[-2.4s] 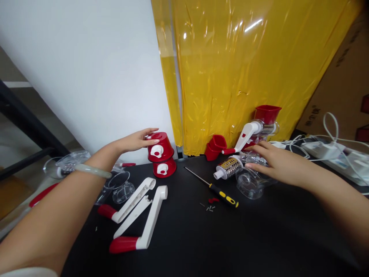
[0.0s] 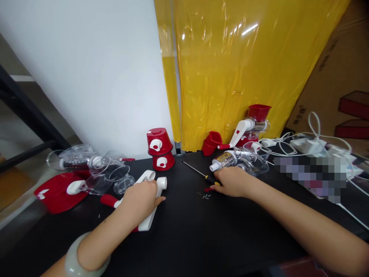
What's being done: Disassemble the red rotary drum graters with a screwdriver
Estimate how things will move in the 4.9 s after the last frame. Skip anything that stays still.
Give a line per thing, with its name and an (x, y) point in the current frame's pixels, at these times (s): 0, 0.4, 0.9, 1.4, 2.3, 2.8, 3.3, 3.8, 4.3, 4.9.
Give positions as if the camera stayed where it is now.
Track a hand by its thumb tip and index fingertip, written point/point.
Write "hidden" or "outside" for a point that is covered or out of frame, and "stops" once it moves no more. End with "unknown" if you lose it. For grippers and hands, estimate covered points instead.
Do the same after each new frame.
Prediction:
white crank handle with red grip: (151, 214) (151, 197) (138, 186) (143, 189) (147, 189) (147, 188) (147, 188) (147, 188) (152, 189) (147, 187)
black and yellow screwdriver: (209, 178) (211, 176) (217, 171) (215, 183) (214, 182) (214, 183) (213, 183) (213, 180) (217, 178) (217, 176)
left hand: (160, 196)/(154, 193) (163, 185)/(159, 184) (146, 181)/(136, 167) (153, 189)/(138, 170) (156, 191)/(140, 171) (156, 191)/(141, 171) (154, 191)/(141, 172) (153, 191)/(141, 171) (155, 193)/(147, 170) (154, 191)/(141, 169)
right hand: (213, 184)/(220, 182) (219, 180)/(220, 177) (233, 179)/(228, 172) (232, 186)/(226, 181) (232, 186)/(226, 181) (231, 185)/(226, 181) (230, 187)/(225, 181) (232, 183)/(226, 180) (231, 167)/(227, 168) (231, 173)/(234, 170)

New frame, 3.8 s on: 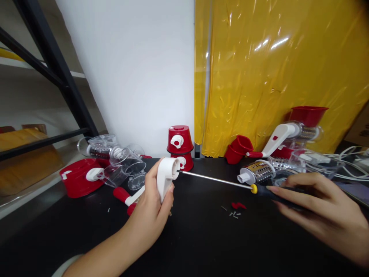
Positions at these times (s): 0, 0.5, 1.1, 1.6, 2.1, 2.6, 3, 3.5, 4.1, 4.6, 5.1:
black and yellow screwdriver: (252, 189) (254, 188) (257, 184) (255, 188) (249, 187) (257, 179) (250, 184) (249, 186) (248, 183) (255, 180) (253, 179)
left hand: (171, 189)/(160, 164) (173, 191)/(168, 162) (172, 189)/(161, 160) (168, 187)/(155, 157) (168, 188)/(152, 158) (169, 187)/(156, 158) (168, 186)/(155, 156) (168, 187)/(156, 158) (167, 186)/(153, 157) (170, 187)/(157, 159) (170, 188)/(156, 160)
right hand: (282, 198)/(272, 193) (280, 175)/(268, 178) (280, 183)/(283, 180) (293, 189)/(289, 188) (282, 176)/(268, 184) (289, 185)/(291, 165) (286, 186)/(280, 182) (296, 174)/(271, 178) (298, 187)/(289, 174) (289, 192)/(306, 177) (299, 182)/(299, 174)

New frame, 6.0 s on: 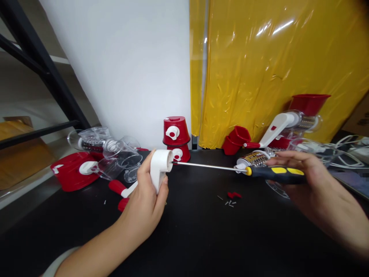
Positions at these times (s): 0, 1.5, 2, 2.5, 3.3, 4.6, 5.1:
black and yellow screwdriver: (246, 171) (249, 170) (247, 168) (252, 170) stops
left hand: (165, 180)/(150, 152) (167, 180)/(156, 153) (165, 180)/(153, 152) (167, 181)/(156, 152) stops
right hand: (299, 167)/(280, 159) (287, 180)/(289, 160) (288, 175)/(288, 163) (294, 170)/(292, 161) (308, 165)/(292, 154) (306, 159)/(282, 160) (304, 164)/(282, 160)

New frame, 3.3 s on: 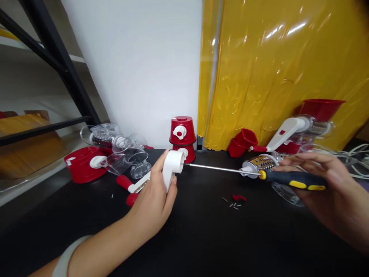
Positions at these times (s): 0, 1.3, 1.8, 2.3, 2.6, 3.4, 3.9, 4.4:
white crank handle with red grip: (169, 172) (169, 173) (169, 173) (171, 174) (171, 174) (179, 177) (183, 180) (183, 180)
black and yellow screwdriver: (259, 175) (260, 174) (259, 174) (265, 173) (265, 173) (268, 179) (267, 175) (271, 175)
left hand: (174, 179)/(166, 150) (174, 181)/(167, 151) (173, 180)/(166, 151) (175, 182)/(170, 152) (174, 182)/(170, 152) (177, 185)/(181, 158) (182, 188)/(186, 162) (183, 189)/(186, 162)
right hand: (319, 170)/(302, 159) (317, 165)/(291, 165) (315, 169)/(291, 165) (301, 168)/(298, 168) (302, 167)/(301, 166) (306, 166)/(304, 167) (307, 164)/(308, 168) (314, 163)/(315, 166)

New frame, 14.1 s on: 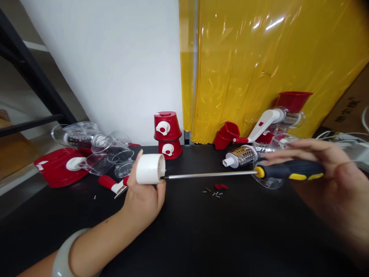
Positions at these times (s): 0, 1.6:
right hand: (326, 168)/(297, 155) (296, 171)/(312, 150)

